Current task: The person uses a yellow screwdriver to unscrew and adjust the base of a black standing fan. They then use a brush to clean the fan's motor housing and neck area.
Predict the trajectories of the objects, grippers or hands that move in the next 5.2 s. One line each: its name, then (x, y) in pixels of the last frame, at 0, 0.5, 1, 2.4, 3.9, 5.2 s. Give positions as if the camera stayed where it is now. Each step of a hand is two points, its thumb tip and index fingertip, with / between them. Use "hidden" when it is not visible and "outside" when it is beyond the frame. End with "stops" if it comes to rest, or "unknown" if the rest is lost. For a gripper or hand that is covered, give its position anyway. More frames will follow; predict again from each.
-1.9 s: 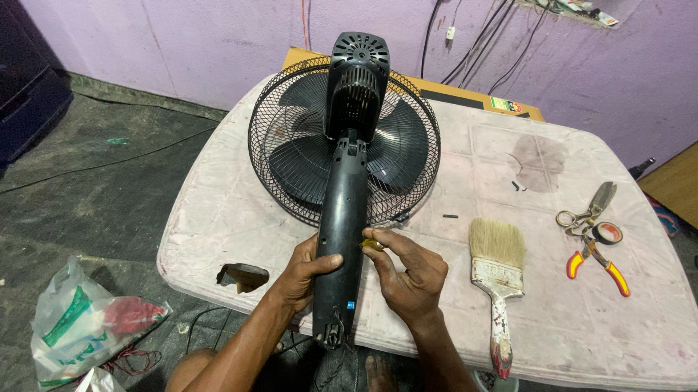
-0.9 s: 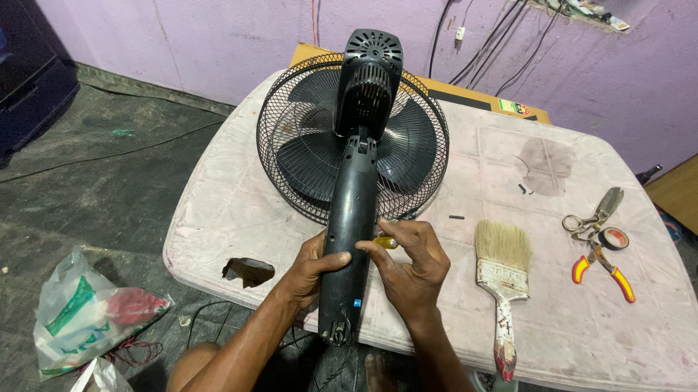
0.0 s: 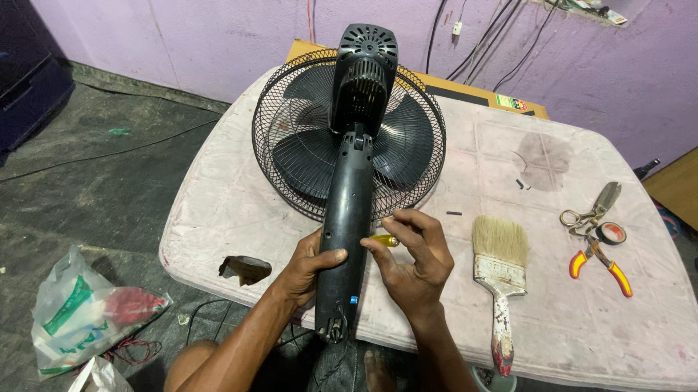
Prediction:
right hand: (364, 244)/(384, 223) (369, 240)/(390, 222) (375, 238)/(386, 221) (373, 237)/(388, 221) (378, 242)/(394, 224) (381, 240)/(395, 223)

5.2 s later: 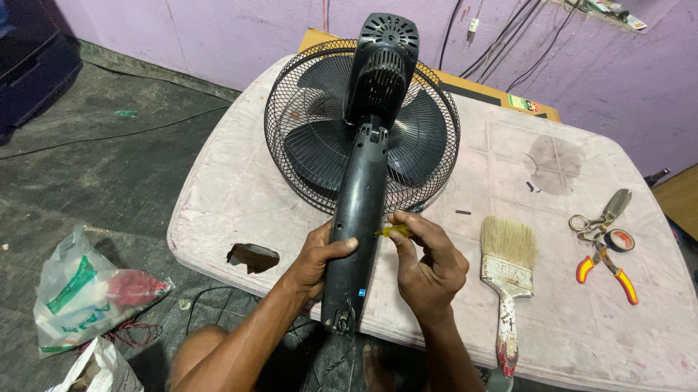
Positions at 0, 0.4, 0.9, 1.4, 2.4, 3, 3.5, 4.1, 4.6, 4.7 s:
yellow screwdriver: (395, 231) (395, 230) (398, 234) (442, 247) (353, 228) (356, 226) (353, 227) (352, 227) stops
right hand: (392, 234)/(408, 218) (378, 237)/(400, 214) (389, 232)/(402, 208) (428, 240)/(489, 228) (346, 234)/(359, 213) (347, 235)/(365, 216) (353, 231)/(361, 215) (354, 232)/(359, 221) (333, 241)/(344, 221) (341, 235)/(350, 220)

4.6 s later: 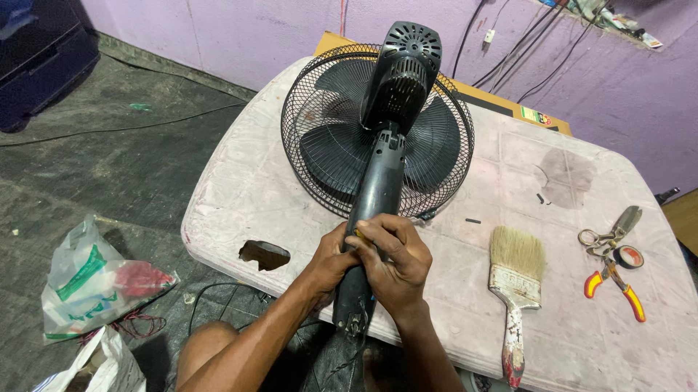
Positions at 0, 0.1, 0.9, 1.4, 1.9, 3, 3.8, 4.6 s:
yellow screwdriver: (361, 232) (363, 232) (379, 230) (371, 227) (370, 227) (370, 233) (411, 275) (396, 308)
left hand: (372, 249)/(373, 230) (372, 250)/(373, 229) (372, 251)/(375, 228) (371, 249)/(373, 230) (372, 250)/(373, 229) (368, 253)/(372, 230) (363, 244)/(372, 236) (357, 226)/(376, 233)
right hand: (348, 243)/(361, 224) (356, 238)/(366, 223) (366, 232)/(385, 211) (358, 240)/(378, 216) (370, 230)/(374, 209) (362, 238)/(375, 214) (395, 271)/(428, 251) (367, 309)/(413, 296)

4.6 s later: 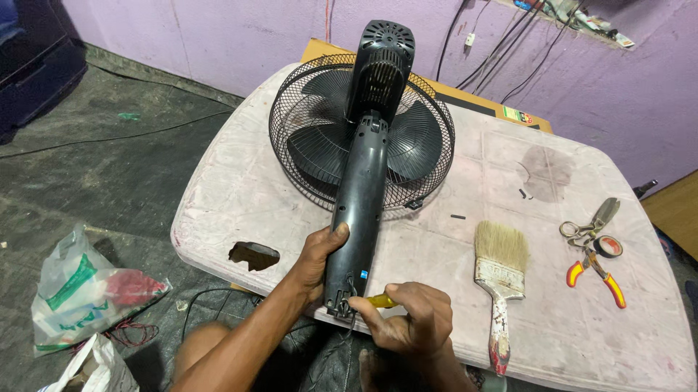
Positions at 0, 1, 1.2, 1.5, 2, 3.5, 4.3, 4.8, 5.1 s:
black standing fan: (368, 156) (365, 135) (366, 141) (363, 150) (369, 146) stops
yellow screwdriver: (378, 302) (382, 261) (373, 263) (369, 270) (361, 283) (358, 286) (368, 293) (357, 285) (359, 284)
left hand: (343, 226)/(362, 234) (353, 222)/(349, 218) (347, 242)/(325, 214) (354, 315)/(315, 218) (340, 289)/(327, 213) (330, 288)/(324, 212) stops
right hand: (351, 305)/(394, 289) (371, 263)/(396, 250) (346, 272)/(375, 247) (350, 272)/(379, 256) (354, 286)/(356, 268) (360, 300)/(361, 285) (353, 296)/(381, 288) (358, 294)/(354, 281) (351, 291)/(356, 271)

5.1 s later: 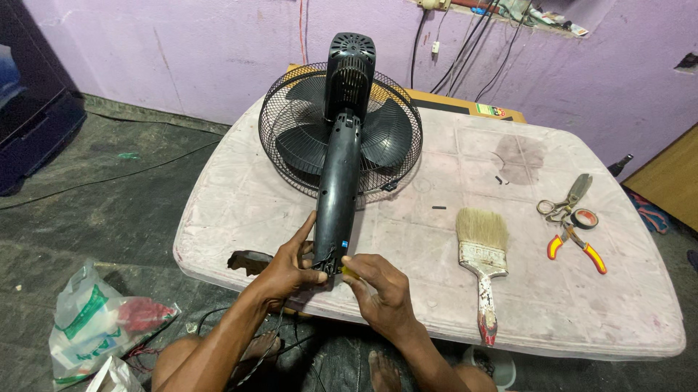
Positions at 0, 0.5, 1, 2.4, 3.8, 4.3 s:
yellow screwdriver: (348, 270) (348, 270) (347, 274) (346, 273) (351, 273) (365, 269)
left hand: (324, 280)/(313, 212) (325, 280)/(313, 212) (326, 281)/(314, 213) (326, 280)/(314, 211) (325, 280)/(314, 212) (307, 278)/(315, 212)
right hand: (343, 278)/(343, 258) (344, 280)/(348, 263) (347, 283)/(345, 267) (340, 292)/(340, 274) (350, 283)/(344, 261) (356, 271)/(364, 248)

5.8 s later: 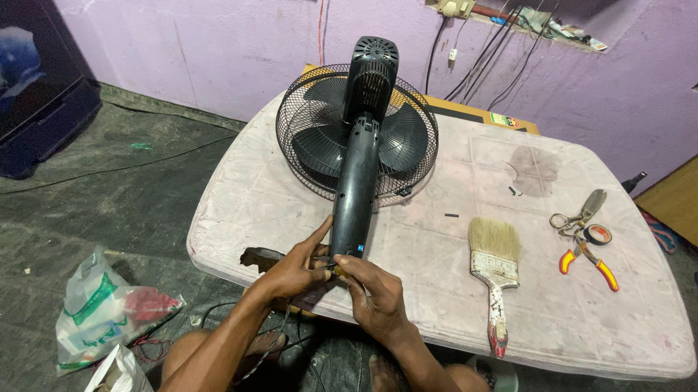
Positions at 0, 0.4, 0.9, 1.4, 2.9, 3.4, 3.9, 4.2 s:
right hand: (343, 277)/(342, 260) (334, 280)/(341, 269) (335, 282)/(342, 269) (332, 285)/(339, 273) (343, 279)/(326, 268) (337, 278)/(329, 267) (318, 291)/(314, 277) (346, 273)/(347, 248)

